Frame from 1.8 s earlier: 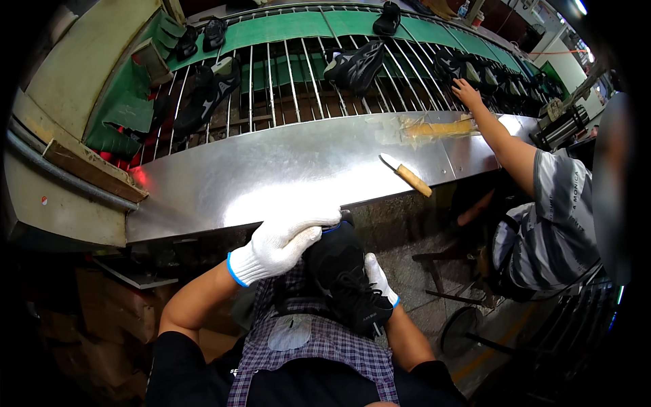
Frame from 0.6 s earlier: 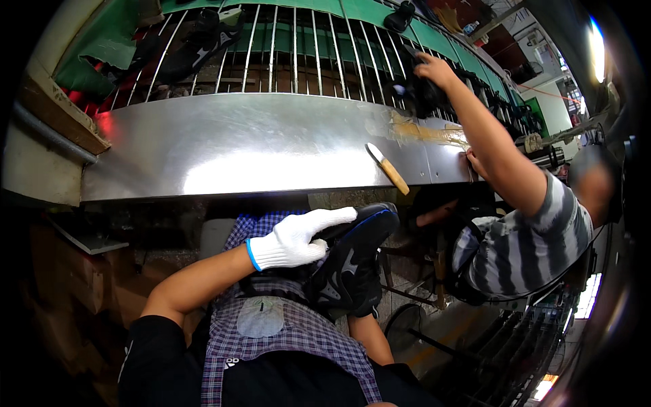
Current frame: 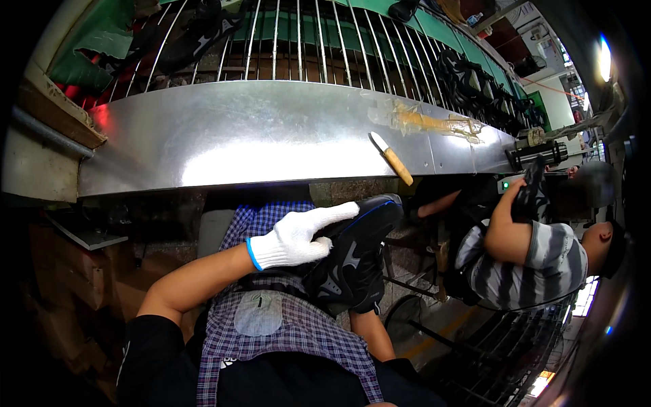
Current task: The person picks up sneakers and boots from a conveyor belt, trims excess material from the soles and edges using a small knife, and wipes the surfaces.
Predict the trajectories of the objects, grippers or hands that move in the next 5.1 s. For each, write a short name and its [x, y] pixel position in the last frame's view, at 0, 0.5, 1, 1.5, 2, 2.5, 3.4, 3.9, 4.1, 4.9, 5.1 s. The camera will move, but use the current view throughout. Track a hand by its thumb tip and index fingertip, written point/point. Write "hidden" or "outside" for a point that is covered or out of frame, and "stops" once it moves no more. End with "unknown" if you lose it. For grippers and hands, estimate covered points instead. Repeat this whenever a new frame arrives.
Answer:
black sneaker with grey markings and sole: [356, 254] [357, 249] [308, 227] [319, 236] [321, 238] [298, 211] [265, 223] [269, 232] [272, 237] [268, 236] [266, 239]
left hand: [322, 241]/[353, 207] [314, 256]/[337, 232] [337, 144]/[360, 147] [309, 213]/[312, 166] [337, 222]/[316, 159] [290, 194]/[276, 123] [268, 198]/[268, 162] [268, 170]/[270, 158] [285, 163]/[273, 165] [277, 159]/[267, 167] [276, 157]/[266, 166]
right hand: [332, 253]/[338, 231] [334, 247]/[341, 225] [305, 229]/[301, 208] [310, 236]/[305, 214] [313, 229]/[310, 204] [320, 210]/[303, 195] [288, 181]/[289, 158] [300, 236]/[307, 185] [301, 221]/[308, 176] [300, 211]/[305, 187] [298, 206]/[298, 200]

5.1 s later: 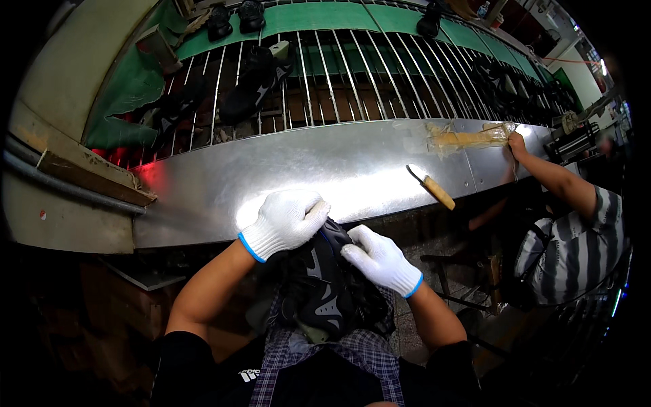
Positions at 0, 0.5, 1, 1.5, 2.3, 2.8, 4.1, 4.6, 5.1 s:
black sneaker with grey markings and sole: [321, 280] [321, 277] [324, 269] [346, 285] [340, 250] [373, 267] [384, 253] [389, 248] [398, 226]
left hand: [324, 206]/[316, 214] [327, 204]/[319, 212] [290, 185]/[303, 180] [312, 214]/[319, 185] [313, 275]/[310, 225] [356, 288]/[350, 238] [386, 293]/[364, 272] [380, 289]/[354, 259] [379, 274]/[356, 193]
right hand: [349, 247]/[349, 240] [333, 262]/[355, 248] [339, 224]/[334, 206] [333, 223]/[335, 207] [404, 244]/[367, 229] [386, 254]/[379, 228] [395, 292]/[403, 248] [400, 272]/[396, 245] [416, 182]/[392, 171]

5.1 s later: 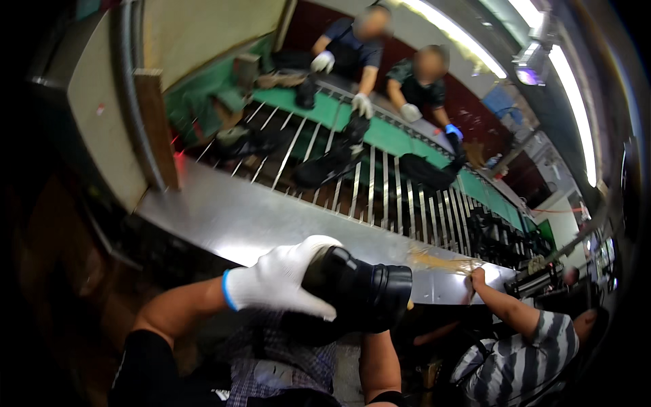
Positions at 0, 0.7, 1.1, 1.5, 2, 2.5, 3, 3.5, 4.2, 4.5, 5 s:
black sneaker with grey markings and sole: [351, 293] [389, 240] [383, 227] [348, 206] [313, 188] [313, 189] [343, 219] [326, 246] [313, 247] [310, 244] [305, 242]
left hand: [328, 313]/[335, 247] [367, 270]/[382, 218] [367, 253]/[375, 198] [349, 211]/[338, 155] [312, 177]/[290, 137] [307, 183]/[284, 143] [340, 254]/[363, 222] [339, 298]/[356, 287] [332, 308]/[346, 297] [331, 308]/[345, 298] [323, 307]/[340, 298]
right hand: [375, 271]/[359, 259] [413, 214]/[401, 208] [394, 201]/[393, 195] [372, 175]/[387, 159] [327, 205]/[337, 186] [326, 210]/[330, 200] [373, 235]/[388, 218] [362, 272]/[371, 261] [342, 257]/[346, 249] [334, 245]/[338, 239] [332, 246]/[342, 243]

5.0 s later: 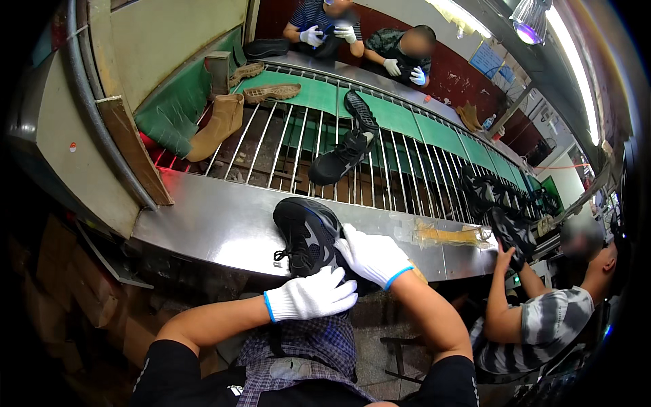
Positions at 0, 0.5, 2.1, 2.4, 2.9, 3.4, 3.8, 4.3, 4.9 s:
black sneaker with grey markings and sole: [310, 239] [306, 241] [304, 317] [304, 317] [308, 315] [397, 256] [464, 194] [451, 183] [451, 183]
left hand: [338, 303]/[353, 292] [337, 304]/[350, 293] [309, 250]/[305, 258] [305, 243]/[303, 253] [297, 250]/[304, 245] [267, 222]/[269, 214] [231, 203]/[233, 199] [246, 174]/[245, 168] [279, 116]/[282, 105]
right hand: [339, 240]/[349, 233] [303, 206]/[318, 208] [319, 294]/[327, 299] [298, 256]/[312, 269] [337, 333]/[321, 323] [426, 282]/[407, 266] [459, 206]/[476, 205] [408, 180]/[417, 158] [387, 152]/[391, 130]

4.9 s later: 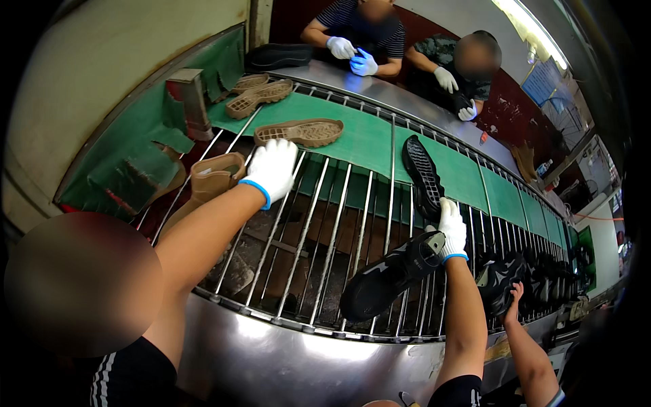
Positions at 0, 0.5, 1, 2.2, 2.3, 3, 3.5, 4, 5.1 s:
black sneaker upper on a green last: [392, 275] [392, 275] [392, 275] [400, 262] [403, 268] [387, 369] outside [300, 384] outside
black rubber sole: [423, 178] [457, 207] [492, 313] [231, 349] stops
tan rubber sole: [299, 132] [300, 138] [311, 215] [130, 294] stops
left hand: [285, 171]/[290, 152] [291, 166]/[288, 160] [283, 269]/[264, 245] [197, 355]/[186, 344] [198, 357]/[188, 347] [200, 350]/[193, 345] [201, 346]/[194, 336] [214, 333]/[209, 317] outside
right hand: [434, 229]/[445, 201] [457, 245]/[474, 231] [480, 321]/[504, 308] [448, 244]/[441, 245] [452, 230]/[433, 236] [442, 362]/[451, 350] outside/[250, 402] outside/[321, 394] outside

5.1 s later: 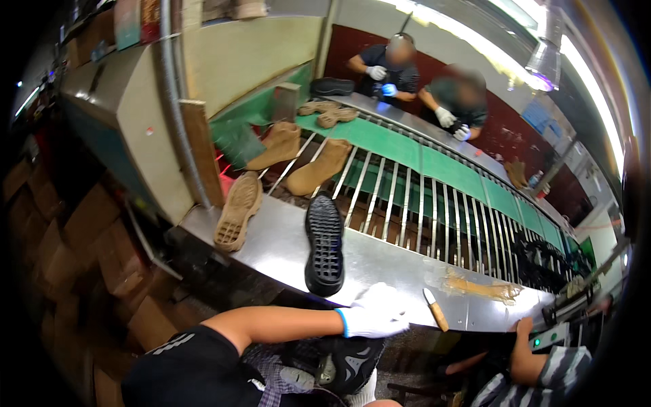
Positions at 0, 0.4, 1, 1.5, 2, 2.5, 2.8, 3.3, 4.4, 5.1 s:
black sneaker upper on a green last: [353, 361] [376, 344] [374, 343] [372, 358] [350, 361] [347, 361] [348, 362] [365, 366] [373, 374] [380, 385]
black rubber sole: [324, 245] [324, 245] [331, 251] [351, 327] [341, 338] [340, 335] [341, 337] [356, 332] [353, 354] [361, 371]
left hand: [402, 324]/[399, 313] [400, 271]/[399, 259] [332, 203]/[333, 200] [355, 307]/[378, 291] [363, 316]/[380, 308] [363, 316]/[381, 311] [364, 316]/[380, 314] [353, 336]/[386, 309] [384, 333]/[412, 323] [392, 350]/[427, 339]
right hand: [368, 357]/[357, 348] [401, 337]/[380, 329] [401, 310]/[374, 306] [394, 353]/[357, 347] [376, 356]/[348, 345] [374, 357]/[352, 341] [376, 357]/[353, 342] [391, 364]/[358, 351] [398, 372]/[358, 359] [393, 378]/[364, 368]

